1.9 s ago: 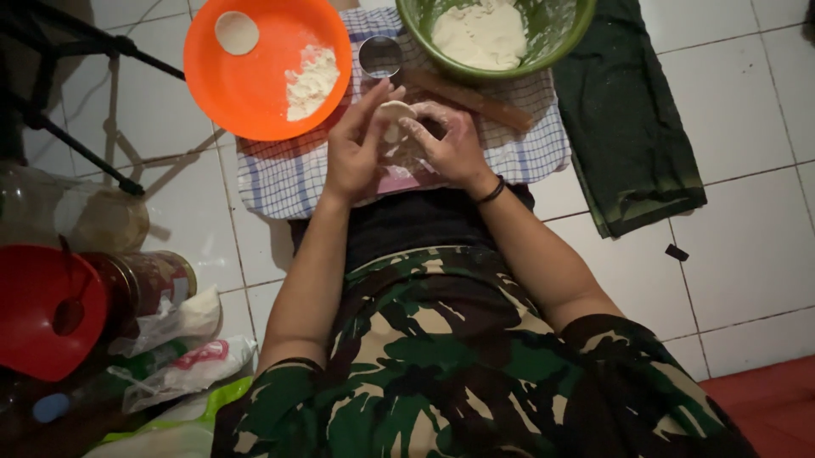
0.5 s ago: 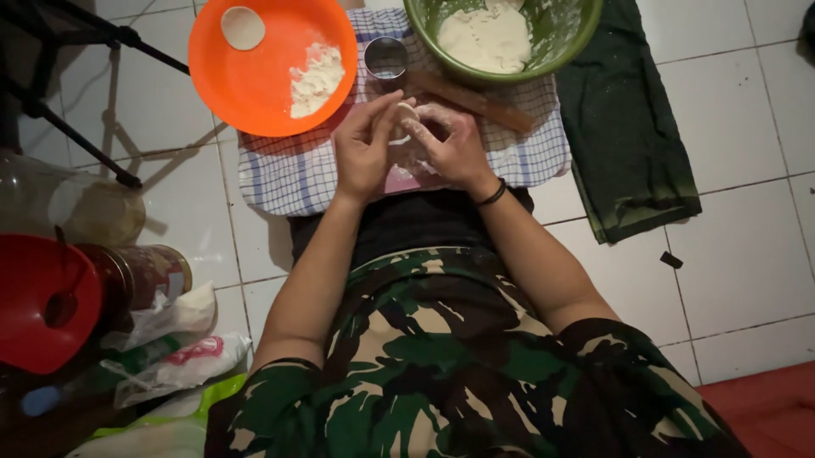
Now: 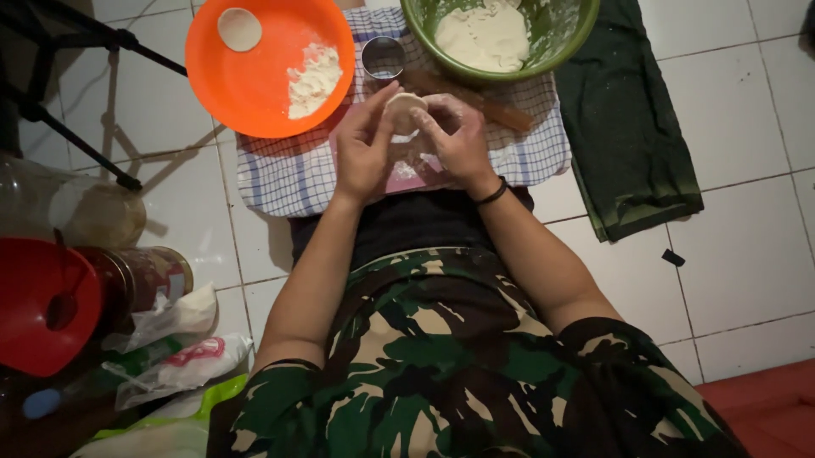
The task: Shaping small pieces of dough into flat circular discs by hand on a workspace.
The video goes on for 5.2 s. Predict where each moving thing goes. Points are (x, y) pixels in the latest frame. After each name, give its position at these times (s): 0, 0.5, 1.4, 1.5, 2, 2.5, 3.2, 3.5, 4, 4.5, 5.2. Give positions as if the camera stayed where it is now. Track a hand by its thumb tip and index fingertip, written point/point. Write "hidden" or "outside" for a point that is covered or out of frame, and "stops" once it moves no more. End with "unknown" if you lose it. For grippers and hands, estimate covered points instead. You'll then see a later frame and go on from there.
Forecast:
small white dough disc: (405, 113) (394, 120) (401, 119) (396, 114) (404, 103) (402, 103) (405, 115) (407, 111) (409, 115) (413, 116) (423, 123)
left hand: (396, 112)/(395, 85) (387, 106)/(397, 83) (384, 103)/(394, 76) (381, 102)/(388, 73) (394, 97)/(396, 69) (390, 100)/(387, 82) (391, 102)/(390, 87) (397, 107)/(396, 85) (403, 104)/(407, 83) (405, 111)/(410, 89) (420, 118)/(430, 101)
right hand: (407, 116)/(411, 109) (399, 134)/(403, 123) (403, 126)/(406, 108) (399, 131)/(404, 109) (402, 112)/(413, 89) (415, 110)/(428, 82) (411, 121)/(417, 89) (408, 121)/(414, 92) (410, 125)/(412, 110) (411, 128)/(415, 125) (409, 139)/(421, 142)

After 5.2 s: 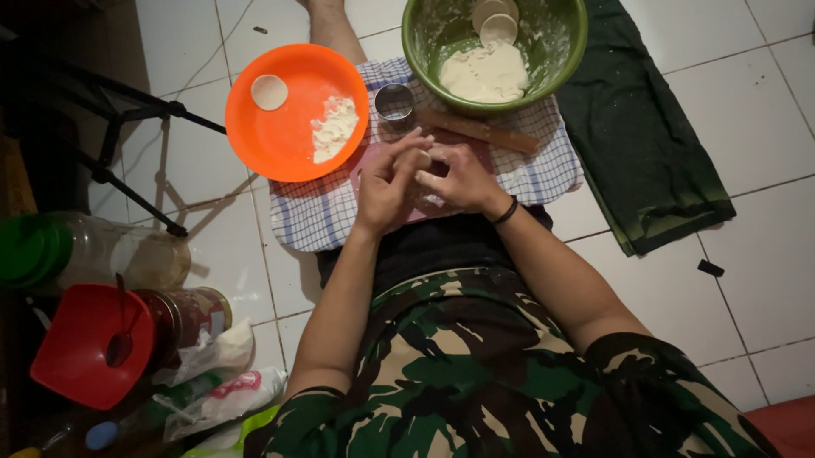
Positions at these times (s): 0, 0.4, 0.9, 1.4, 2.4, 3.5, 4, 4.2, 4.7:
small white dough disc: (422, 159) (418, 156) (408, 151) (405, 157) (409, 154) (402, 155) (408, 157) (410, 152) (407, 160)
left hand: (418, 155)/(425, 139) (416, 151)/(421, 142) (406, 153)/(397, 139) stops
right hand: (411, 175)/(422, 176) (415, 173)/(422, 171) (416, 169)/(417, 155) (415, 172)/(417, 162) (418, 167)/(420, 155) (419, 171)/(418, 160) (418, 170)/(420, 157) (418, 166)/(419, 156) (415, 170)/(415, 161)

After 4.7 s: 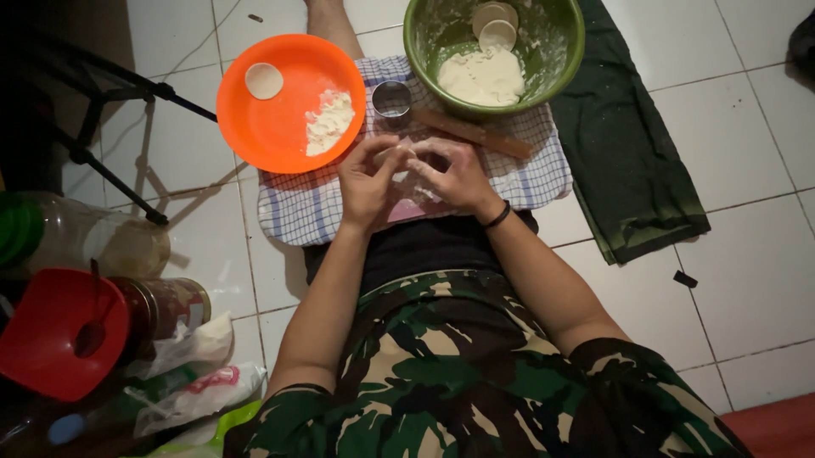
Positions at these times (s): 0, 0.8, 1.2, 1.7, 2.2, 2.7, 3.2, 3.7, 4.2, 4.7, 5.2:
left hand: (403, 147)/(394, 133) (411, 152)/(404, 131) (406, 150)/(404, 137) (403, 146)/(396, 120) (399, 147)/(397, 122) (394, 141)/(413, 145) (401, 146)/(401, 121) (403, 146)/(408, 130) (397, 144)/(403, 125) (399, 145)/(404, 124) (400, 147)/(401, 117)
right hand: (407, 166)/(407, 157) (405, 171)/(409, 167) (405, 169)/(411, 167) (407, 163)/(410, 159) (405, 170)/(412, 171) (408, 169)/(411, 165) (409, 167)/(410, 165) (403, 166)/(411, 171) (404, 162)/(409, 161) (409, 157)/(408, 157) (413, 150)/(411, 150)

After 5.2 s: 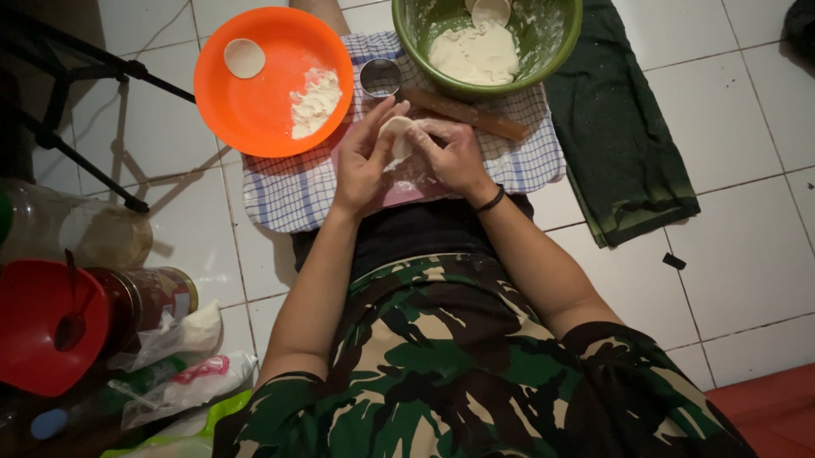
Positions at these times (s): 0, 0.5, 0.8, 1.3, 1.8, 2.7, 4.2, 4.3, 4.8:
small white dough disc: (397, 136) (398, 136) (391, 135) (393, 134) (380, 140) (395, 138) stops
right hand: (405, 132)/(403, 133) (407, 133)/(405, 133) (397, 146)/(399, 138) (397, 150)/(402, 148) (395, 154)/(401, 149) (399, 144)/(403, 134) stops

